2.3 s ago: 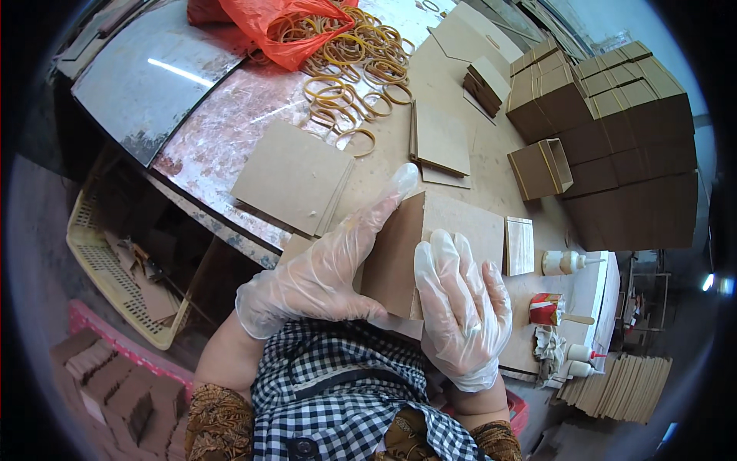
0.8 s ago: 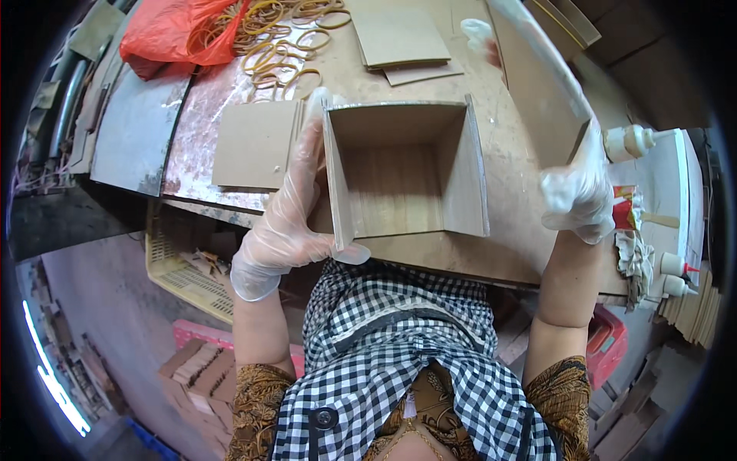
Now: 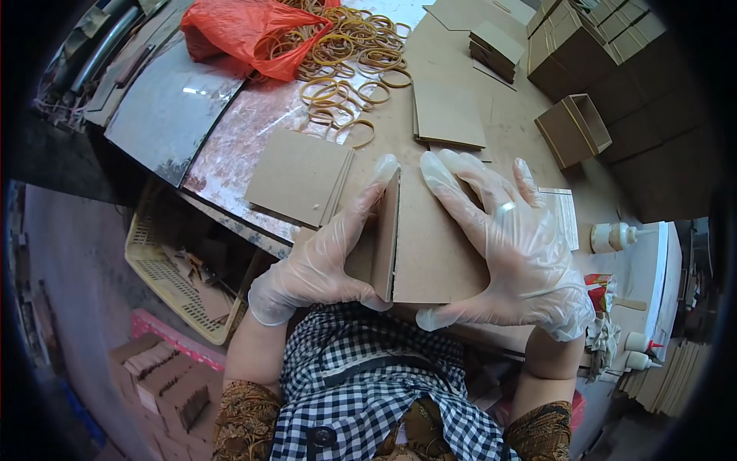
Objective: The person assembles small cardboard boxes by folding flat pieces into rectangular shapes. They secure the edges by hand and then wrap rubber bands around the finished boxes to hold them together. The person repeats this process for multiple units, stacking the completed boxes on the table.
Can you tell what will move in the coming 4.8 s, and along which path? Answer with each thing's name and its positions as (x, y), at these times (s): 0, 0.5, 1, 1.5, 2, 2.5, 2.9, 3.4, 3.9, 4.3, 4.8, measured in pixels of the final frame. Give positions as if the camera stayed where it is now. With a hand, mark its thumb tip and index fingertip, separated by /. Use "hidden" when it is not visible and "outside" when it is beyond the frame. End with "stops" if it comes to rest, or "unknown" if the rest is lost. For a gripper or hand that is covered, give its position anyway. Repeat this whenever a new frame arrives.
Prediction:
open cardboard box: (417, 244) (416, 246) (416, 247) (422, 244) (475, 263) (441, 245) (425, 245) stops
cardboard side panel: (440, 240) (440, 242) (441, 245) (438, 245) (479, 249) (435, 238) (419, 235) (425, 240) (421, 241) (429, 243) (425, 251)
left hand: (376, 304)/(376, 181) (380, 302)/(395, 177) (380, 297)/(397, 173) (378, 294)/(390, 181) (422, 342)/(414, 134) (429, 328)/(472, 183) (386, 322)/(431, 178) (407, 312)/(454, 184) (405, 312)/(448, 186) (413, 329)/(470, 187) (423, 312)/(477, 197)
right hand: (430, 329)/(439, 171) (440, 328)/(437, 175) (439, 319)/(437, 176) (443, 305)/(436, 174) (537, 303)/(537, 213) (416, 291)/(481, 219) (431, 283)/(482, 219) (439, 272)/(474, 220) (436, 277)/(471, 224) (436, 275)/(478, 223) (427, 276)/(480, 222)

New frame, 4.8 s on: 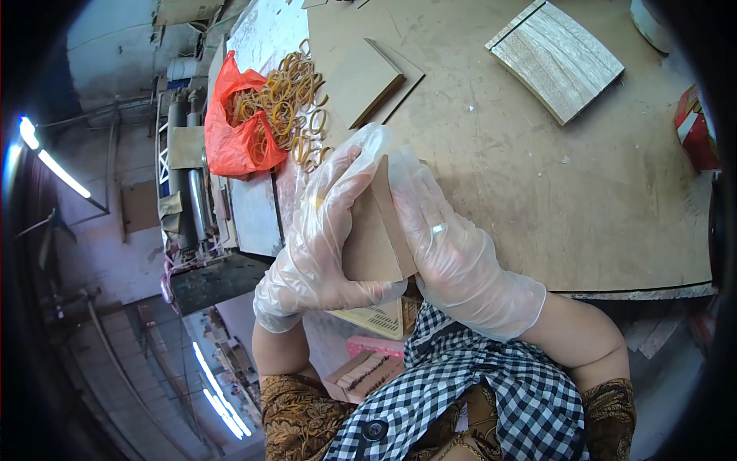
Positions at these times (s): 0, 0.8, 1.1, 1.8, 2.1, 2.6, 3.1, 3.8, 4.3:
open cardboard box: (380, 228) (383, 232) (390, 230) (389, 221) (400, 218) stops
cardboard side panel: (368, 236) (375, 238) (381, 236) (376, 219) stops
yellow rubber band: hidden hidden hidden hidden hidden (245, 151) (269, 223) (358, 142) (399, 156)
left hand: (393, 288)/(366, 164) (392, 275)/(385, 163) (399, 272)/(392, 162) (224, 209)/(220, 180) (302, 151)/(297, 149) (257, 163)/(259, 160) (272, 256)/(269, 234) (313, 200)/(310, 163) (360, 187)/(367, 170)
right hand: (421, 242)/(405, 173) (420, 246)/(405, 175) (425, 247)/(411, 173) (423, 252)/(420, 167) (432, 324)/(453, 186) (369, 194)/(336, 60) (275, 208)/(245, 179) (432, 76)/(420, 52) (445, 126)/(443, 113)

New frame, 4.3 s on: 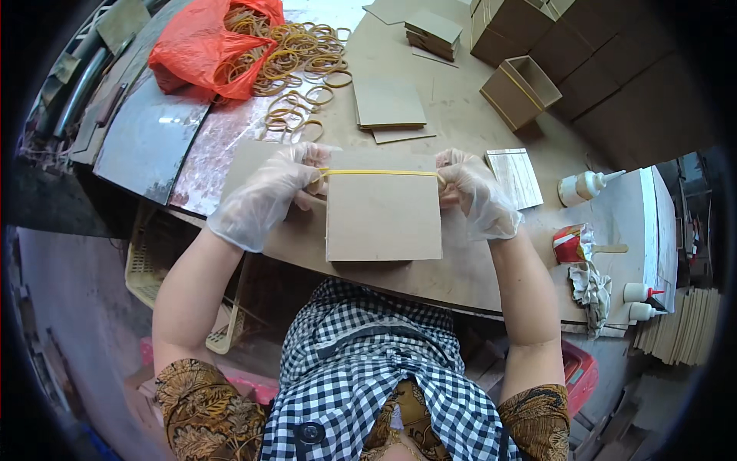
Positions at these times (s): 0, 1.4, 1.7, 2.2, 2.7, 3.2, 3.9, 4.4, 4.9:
open cardboard box: (383, 217) (403, 204) (404, 203) (413, 207) (408, 210) (427, 212) (434, 221) (423, 215) (419, 218)
yellow rubber band: (381, 173) (402, 167) (404, 152) (364, 216) (355, 214) hidden hidden hidden hidden
left hand: (330, 176)/(337, 166) (341, 160)/(338, 137) (348, 149)/(348, 123) (351, 163)/(359, 154) (370, 219)/(358, 146) (363, 220)/(387, 206) (362, 180)/(369, 149) (379, 184)/(380, 131) (367, 178)/(369, 134)
right hand: (432, 175)/(432, 167) (449, 171)/(441, 158) (453, 158)/(440, 159) (465, 166)/(445, 126) (471, 187)/(445, 165) (487, 231)/(473, 216) (512, 221)/(506, 204) (451, 235)/(464, 172) (461, 223)/(463, 162)

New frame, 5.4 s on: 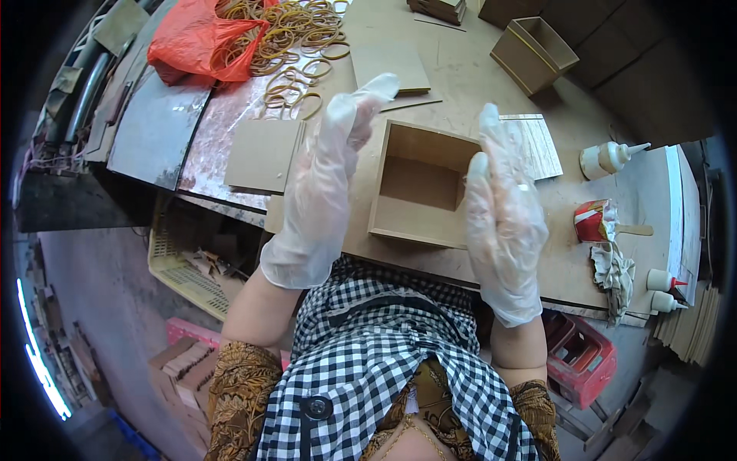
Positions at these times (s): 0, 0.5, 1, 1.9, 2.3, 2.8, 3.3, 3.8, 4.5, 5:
yellow rubber band: hidden hidden hidden hidden hidden hidden hidden hidden (442, 94) (428, 226)
left hand: (325, 110)/(379, 92) (367, 95)/(420, 104) (376, 94)/(422, 106) (382, 122)/(422, 111) (419, 154)/(439, 125) (444, 158)/(452, 109) (282, 57)/(273, 50) (275, 30)/(267, 37) (414, 91)/(432, 24) (302, 213)/(279, 120)
right hand: (472, 179)/(487, 127) (450, 185)/(464, 123) (450, 187)/(463, 121) (451, 170)/(479, 117) (452, 176)/(465, 117) (464, 175)/(465, 121) (558, 202)/(560, 161) (562, 207)/(567, 177) (484, 104)/(484, 86) (535, 223)/(544, 170)

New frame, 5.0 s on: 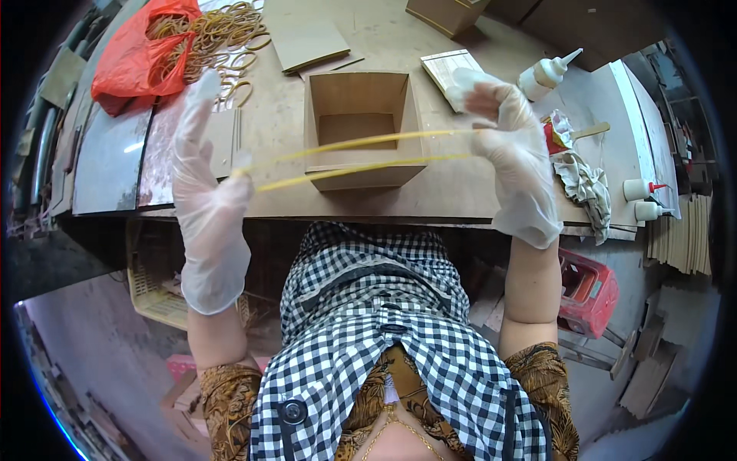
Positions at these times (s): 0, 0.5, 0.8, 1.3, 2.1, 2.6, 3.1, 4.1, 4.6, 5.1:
open cardboard box: (363, 130) (363, 130) (365, 125) (371, 134) (368, 136) (367, 126) (379, 134) (379, 138) (371, 135) (359, 145)
yellow rubber band: (363, 157) (360, 157) (359, 139) (351, 71) (310, 138) (307, 106) (337, 185) (336, 179) (349, 180) (357, 181)
left hand: (242, 178)/(207, 99) (275, 170)/(262, 82) (303, 149)/(316, 60) (317, 83)/(320, 46) (304, 108)/(308, 80) (312, 131)/(306, 87) (363, 228)/(373, 126) (348, 251)/(369, 113) (350, 194)/(316, 131) (334, 116)/(336, 81)
right hand: (475, 134)/(469, 85) (447, 158)/(440, 95) (410, 146)/(417, 58) (429, 87)/(415, 74) (430, 99)/(419, 78) (408, 141)/(429, 84) (404, 161)/(410, 81) (408, 159)/(409, 83) (407, 98)/(387, 65) (389, 137)/(363, 62)

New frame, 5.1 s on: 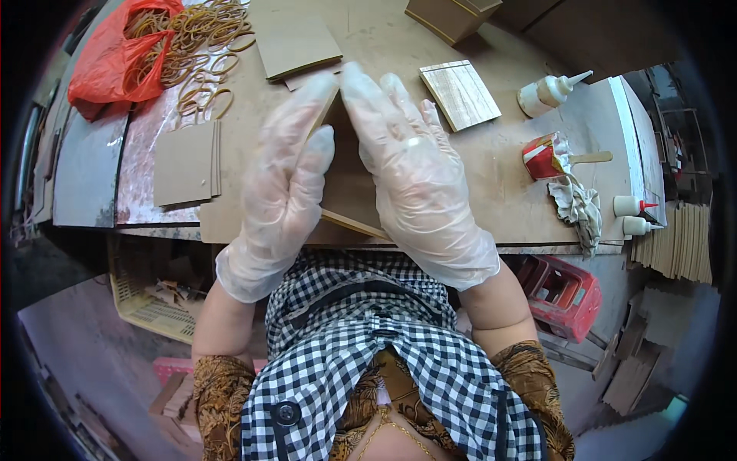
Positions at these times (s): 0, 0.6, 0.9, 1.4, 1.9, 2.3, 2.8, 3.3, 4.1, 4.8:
open cardboard box: (351, 179) (368, 160) (368, 160) (359, 156) (362, 159) (356, 158) (365, 157) (365, 159) (367, 170) (361, 167)
yellow rubber band: (349, 225) (346, 218) (346, 218) (304, 148) (308, 161) (304, 161) hidden hidden (334, 202) (329, 189)
left hand: (324, 144)/(326, 101) (289, 212)/(289, 73) (301, 229)/(337, 75) (297, 234)/(325, 70) (311, 234)/(333, 87) (272, 240)/(320, 82) (340, 239)/(341, 69) (333, 234)/(340, 73) (334, 92)/(350, 68) (225, 153)/(261, 135)
right hand: (383, 164)/(359, 81) (484, 129)/(493, 68) (397, 225)/(434, 100) (381, 247)/(431, 94) (384, 239)/(429, 112) (377, 229)/(428, 104) (378, 241)/(444, 107) (371, 243)/(438, 96) (380, 224)/(440, 104) (443, 223)/(484, 177)

